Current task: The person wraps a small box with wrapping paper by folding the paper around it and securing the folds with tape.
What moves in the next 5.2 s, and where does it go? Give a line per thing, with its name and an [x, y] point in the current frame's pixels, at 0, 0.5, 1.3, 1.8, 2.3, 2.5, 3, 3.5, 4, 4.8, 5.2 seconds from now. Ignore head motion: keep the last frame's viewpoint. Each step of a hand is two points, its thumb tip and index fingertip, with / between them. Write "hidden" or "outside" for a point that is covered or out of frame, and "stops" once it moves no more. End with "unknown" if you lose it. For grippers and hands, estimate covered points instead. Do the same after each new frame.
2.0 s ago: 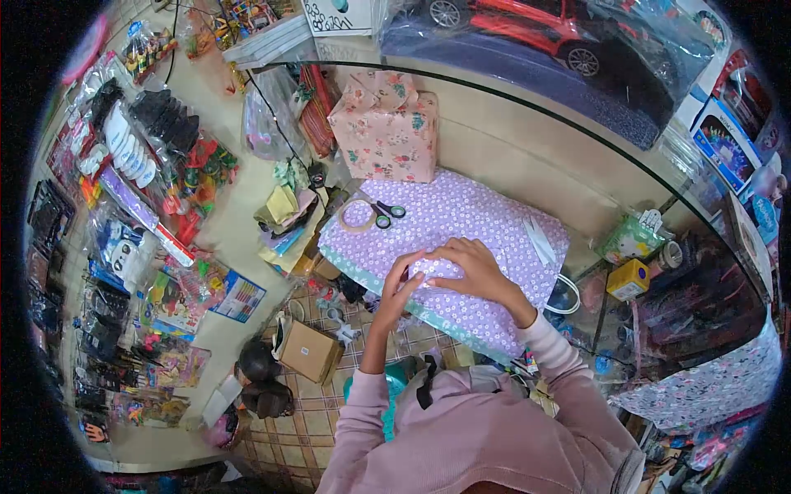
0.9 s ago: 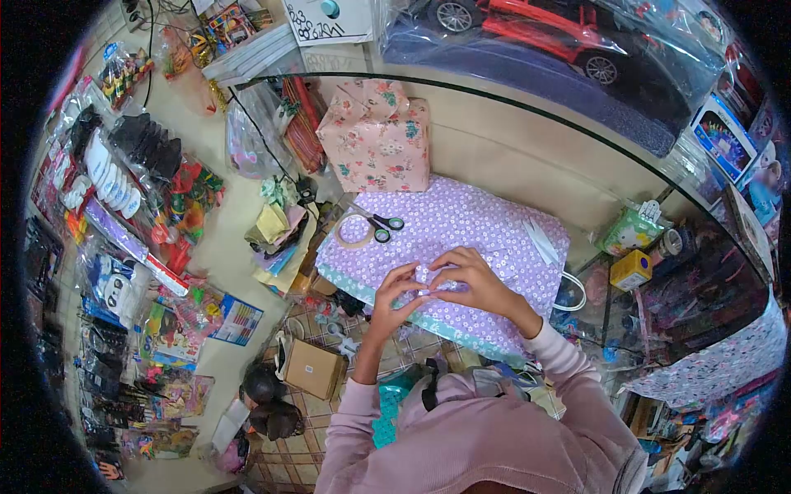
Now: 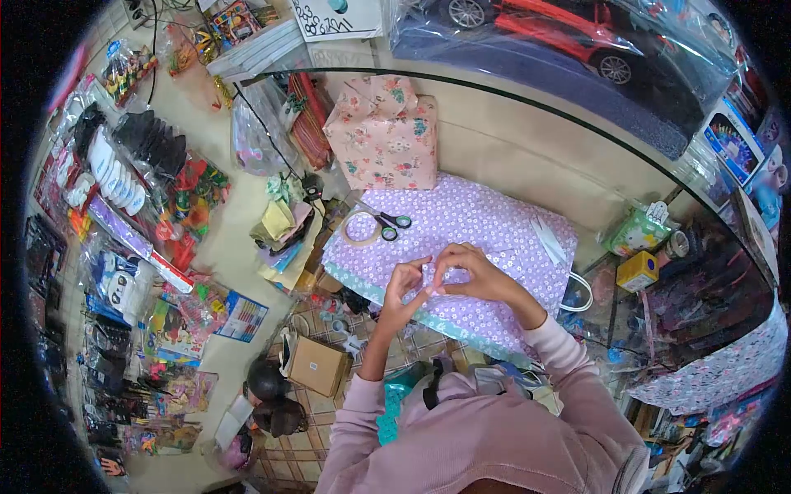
small box wrapped in purple floral paper: [440, 278] [441, 277] [445, 275] [465, 267] [459, 264] [462, 261] [468, 267] [473, 273] [464, 272] [450, 301] [456, 311]
left hand: [432, 291]/[419, 275] [431, 284]/[426, 270] [429, 279]/[434, 267] [420, 258]/[429, 250] [467, 286]/[469, 268] [470, 281]/[468, 269] [475, 286]/[468, 278] [476, 284]/[469, 279] [433, 304]/[421, 288] [416, 306]/[417, 286] [417, 312]/[429, 293]
right hand: [441, 294]/[440, 286] [451, 293]/[439, 288] [452, 294]/[451, 283] [489, 293]/[481, 264] [481, 295]/[478, 284] [485, 294]/[481, 283] [490, 294]/[480, 286] [496, 301]/[484, 274] [481, 302]/[485, 260] [485, 330]/[497, 275] [475, 360]/[494, 286]

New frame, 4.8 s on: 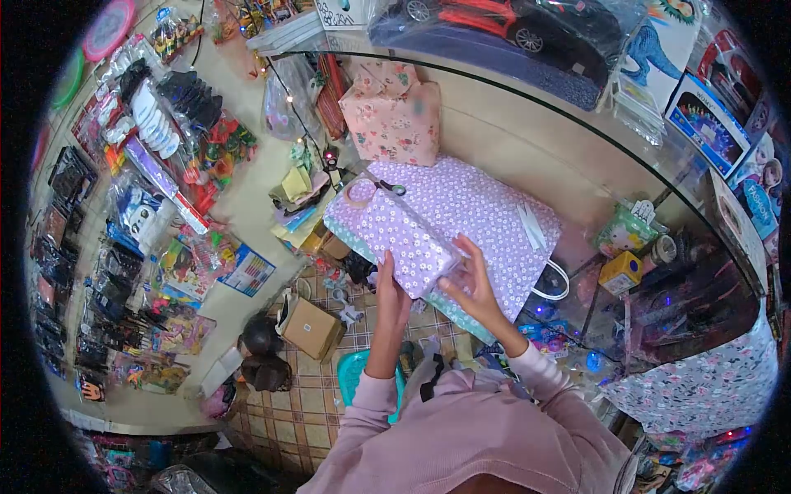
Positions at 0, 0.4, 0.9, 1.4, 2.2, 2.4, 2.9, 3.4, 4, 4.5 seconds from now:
small box wrapped in purple floral paper: [409, 246] [408, 251] [421, 265] [457, 250] [485, 224] stops
purple floral wrapping paper sheet: [457, 227] [457, 227] [457, 227] [457, 227] [457, 227] [439, 231] [440, 226] [438, 230] stops
left hand: [386, 253]/[394, 240] [385, 257]/[402, 246] [405, 274]/[386, 255] [415, 282]/[405, 272] [404, 279]/[397, 262] [404, 279]/[398, 264] [412, 272]/[397, 262] [412, 274]/[396, 262] [424, 282]/[402, 267] [406, 273]/[392, 261]
right hand: [441, 283]/[461, 236] [427, 308]/[453, 242] [435, 300]/[451, 258] [472, 263]/[487, 245] [442, 299]/[438, 271] [451, 288]/[449, 276] [454, 269]/[457, 266] [455, 268]/[458, 263] [454, 294]/[448, 277] [465, 293]/[450, 284]

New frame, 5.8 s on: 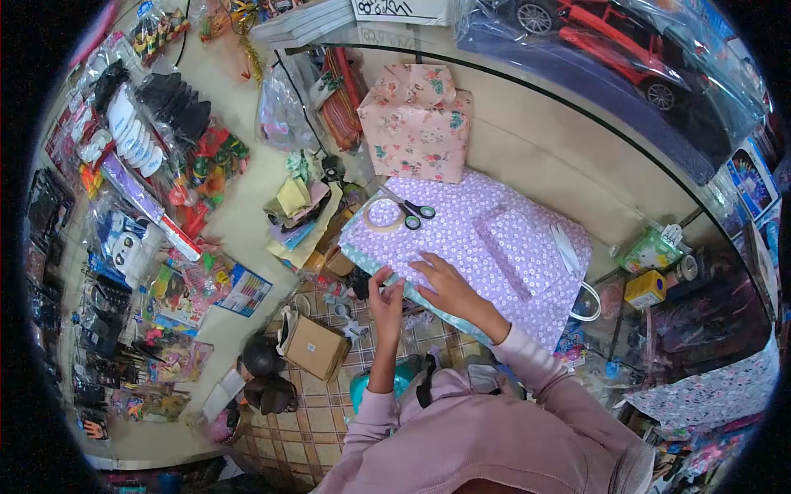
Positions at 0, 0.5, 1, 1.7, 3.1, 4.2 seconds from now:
black and green scissors: [412, 212] [407, 210] [429, 219] [509, 227] [540, 240] [540, 240]
roll of clear tape: [384, 214] [382, 215] [410, 227] [491, 229] [513, 238] [513, 238]
purple floral wrapping paper sheet: [463, 251] [463, 251] [463, 251] [463, 251] [491, 261] [479, 270]
left hand: [402, 282]/[387, 268] [404, 285]/[384, 267] [409, 287]/[384, 267] [462, 314]/[458, 287] [467, 296]/[449, 286] [460, 304]/[414, 289]
right hand: [419, 289]/[413, 264] [390, 240]/[390, 217] [415, 250]/[424, 239] [495, 253]/[503, 245] [506, 275]/[525, 275] [441, 231]/[446, 202]

